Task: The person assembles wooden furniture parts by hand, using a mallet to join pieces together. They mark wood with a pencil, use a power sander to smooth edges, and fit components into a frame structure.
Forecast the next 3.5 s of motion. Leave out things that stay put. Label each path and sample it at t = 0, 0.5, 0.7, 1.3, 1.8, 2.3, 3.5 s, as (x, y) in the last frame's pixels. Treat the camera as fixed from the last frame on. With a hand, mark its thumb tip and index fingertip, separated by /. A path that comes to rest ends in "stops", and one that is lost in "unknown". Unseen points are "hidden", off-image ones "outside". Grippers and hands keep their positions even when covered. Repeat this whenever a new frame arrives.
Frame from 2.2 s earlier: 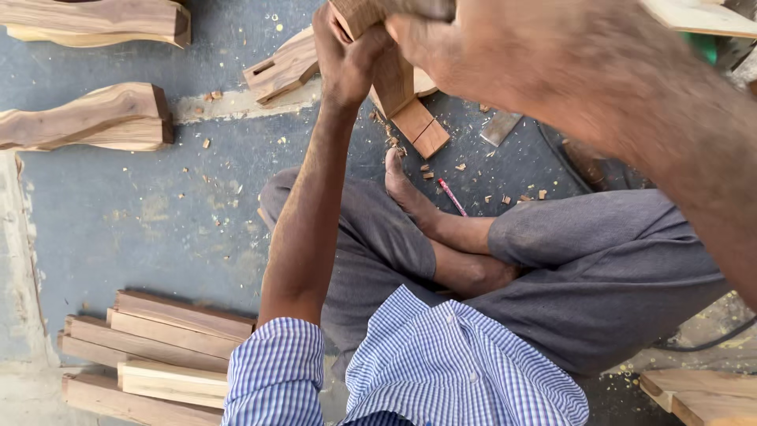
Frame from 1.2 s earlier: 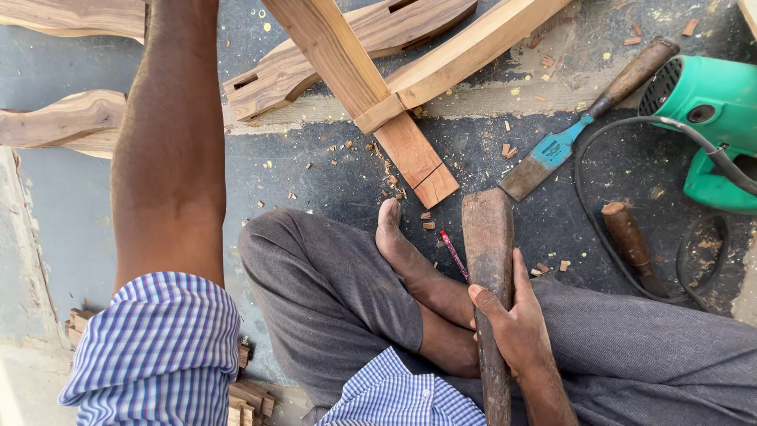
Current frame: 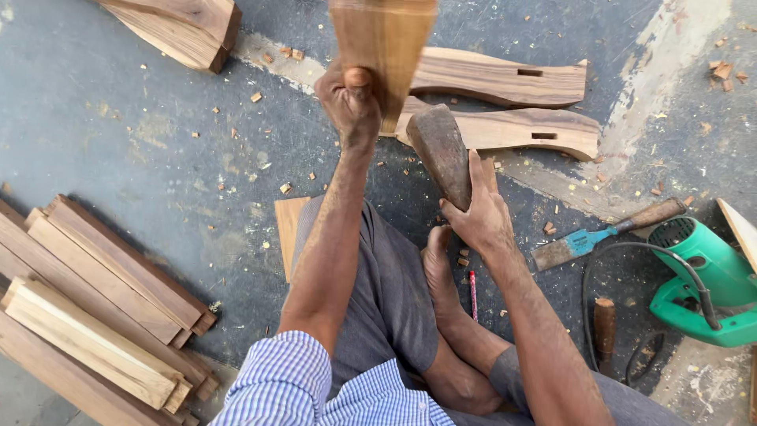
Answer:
wooden club mallet: (452, 172) (456, 160) (446, 160) (438, 162) (458, 235) (456, 243) (459, 257)
straight wooden rail with tenons: (384, 53) (370, 42) (366, 28) (347, 40) (293, 50) (360, 140) outside
left hand: (355, 79)/(363, 83) (343, 70)/(353, 80) (336, 61)/(346, 66) (304, 58)/(323, 58) (206, 9)/(243, 16) (350, 82)/(369, 70) outside
right hand: (445, 205)/(488, 148) (442, 185)/(493, 130) (438, 197)/(473, 137) (434, 196)/(469, 143) (452, 252)/(480, 201) (412, 205)/(455, 133) outside

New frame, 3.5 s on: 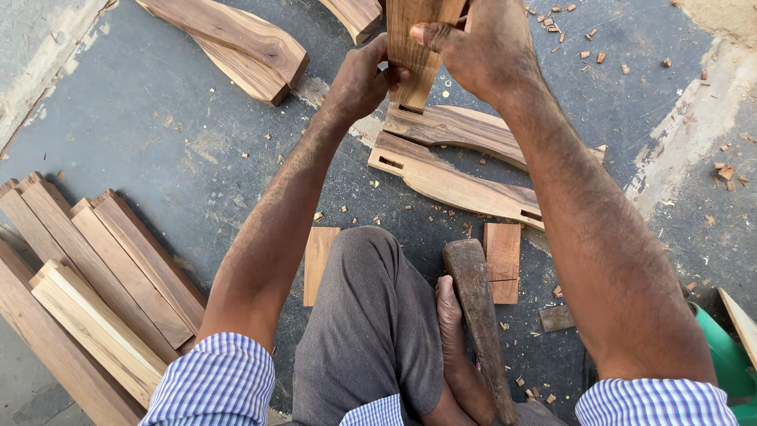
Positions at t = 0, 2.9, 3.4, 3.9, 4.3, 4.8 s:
wooden club mallet: (479, 325) (615, 89) (533, 46) (440, 164) (431, 174) (553, 358)
straight wooden rail with tenons: (420, 35) hidden hidden hidden (442, 34) (397, 186)
right hand: (416, 34)/(443, 10) (589, 118)/(699, 21) (561, 112)/(628, 32) (450, 159)/(454, 160) (448, 183)/(456, 177) (539, 370)/(555, 356)

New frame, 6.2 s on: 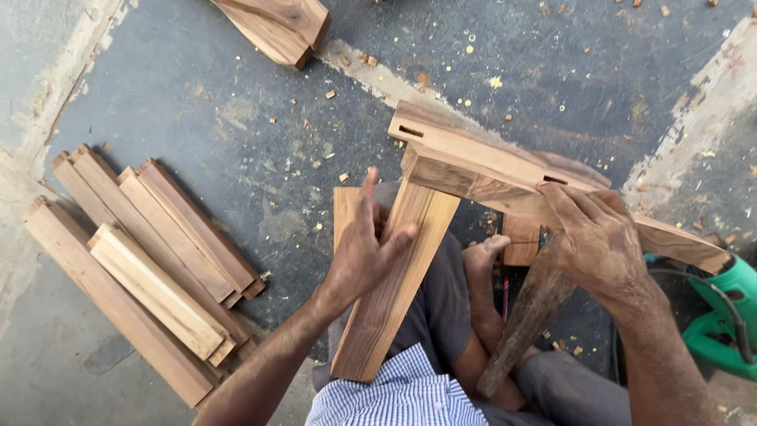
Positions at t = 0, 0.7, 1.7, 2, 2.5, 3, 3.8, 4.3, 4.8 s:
straight wooden rail with tenons: (396, 278) (394, 301) (396, 289) (397, 286) (406, 276) (405, 283) (388, 291) (385, 289) (376, 293)
curved wooden leg with mortises: (556, 207) (574, 257) (572, 228) (554, 212) (544, 197) (619, 296) (502, 377) (501, 379) (492, 371)
left hand: (415, 231)/(368, 168) (393, 179)/(434, 177) (377, 171)/(432, 155) (377, 167)/(434, 149) (387, 162)/(415, 123) (446, 248)/(436, 237) (472, 289)/(454, 277) (468, 283)/(449, 277) (508, 308)/(473, 278)
right hand: (561, 221)/(546, 179) (562, 281)/(556, 235) (557, 248)/(540, 197) (549, 236)/(525, 187) (532, 239)/(544, 172) (584, 336)/(578, 229) (537, 352)/(502, 341) (531, 347)/(496, 342) (519, 344)/(492, 336)

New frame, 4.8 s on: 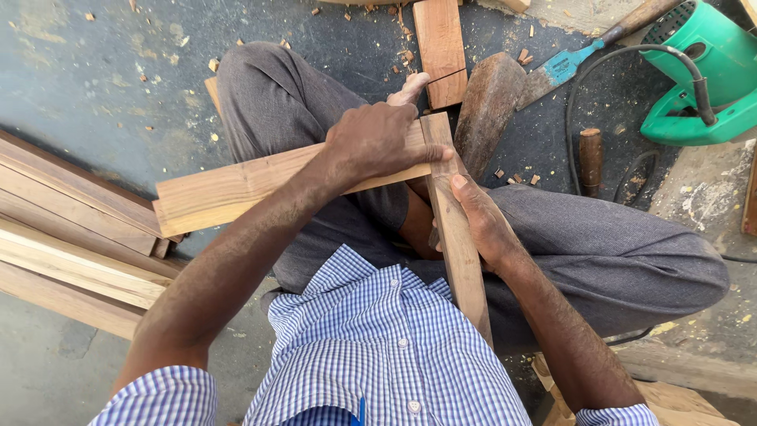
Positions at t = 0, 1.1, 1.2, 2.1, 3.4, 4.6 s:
straight wooden rail with tenons: (293, 178) outside outside outside (282, 224) (205, 87)
curved wooden leg with mortises: (458, 225) (718, 27) (705, 16) outside (605, 115) (624, 81)
right hand: (462, 181)/(440, 187) outside outside outside (691, 154)/(606, 71) (531, 158)/(544, 88)

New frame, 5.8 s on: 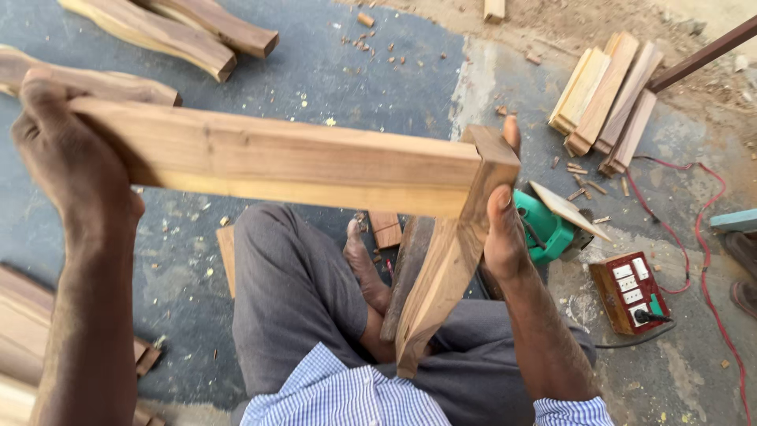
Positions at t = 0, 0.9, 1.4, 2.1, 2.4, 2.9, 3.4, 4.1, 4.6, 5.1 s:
straight wooden rail with tenons: (284, 160) (249, 228) (257, 227) (239, 333) (215, 322) (234, 281) (264, 152) (280, 151) (280, 166) (284, 172)
curved wooden leg with mortises: (459, 248) (447, 237) (453, 244) (432, 259) (409, 264) (421, 259) (456, 233) (454, 236) (454, 241) (462, 238)
left hand: (33, 92)/(101, 126) (40, 166)/(106, 181) (40, 169)/(104, 183) (28, 274)/(89, 280) (12, 321)/(76, 322) (5, 229)/(70, 235) outside/(56, 88) (30, 82)/(102, 115) (18, 106)/(103, 113) (35, 112)/(106, 115)
right hand: (496, 201)/(515, 133) (432, 286)/(484, 193) (431, 290)/(490, 185) (476, 348)/(494, 328) (440, 368)/(464, 347) (438, 315)/(475, 270) (551, 171)/(497, 110) (526, 138)/(498, 126) (529, 145)/(491, 131) (525, 169)/(486, 136)

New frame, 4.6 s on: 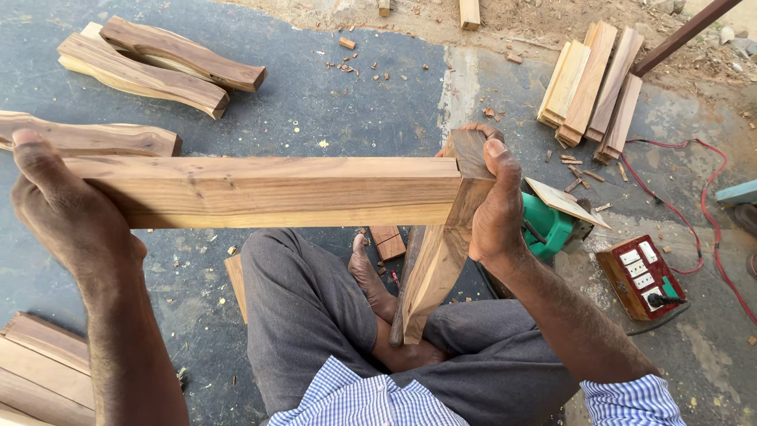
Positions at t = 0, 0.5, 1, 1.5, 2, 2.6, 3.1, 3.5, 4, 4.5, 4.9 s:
straight wooden rail with tenons: (270, 192) (274, 196) (246, 236) (233, 269) (258, 309) (259, 308) (244, 286) (241, 264) (273, 234) (281, 271) (291, 286)
curved wooden leg with mortises: (444, 243) (451, 237) (471, 256) (469, 259) (397, 288) (427, 283) (373, 139) (415, 137) (395, 143) stops
wide blue chisel with wooden handle: (458, 217) (458, 217) (458, 217) (458, 217) (458, 217) (458, 217) (458, 217) (458, 217) (458, 217) (461, 214) (465, 233)
left hand: (31, 166)/(107, 162) (46, 169)/(110, 163) (64, 212)/(86, 213) (81, 244)/(107, 244) (148, 248)/(171, 246) (152, 253)/(171, 251) (146, 265)/(164, 263) (132, 262)/(149, 257) (200, 220)/(202, 221) (213, 280)/(213, 271) (197, 332)/(197, 312)
right hand: (499, 145)/(465, 134) (495, 168)/(460, 140) (516, 255)/(503, 180) (501, 209)/(465, 188) (399, 286)/(388, 220) (438, 273)/(417, 235) (363, 197)/(358, 133) (362, 194)/(351, 159) (329, 240)/(334, 229) (429, 235)/(447, 231) (451, 255)/(463, 250)

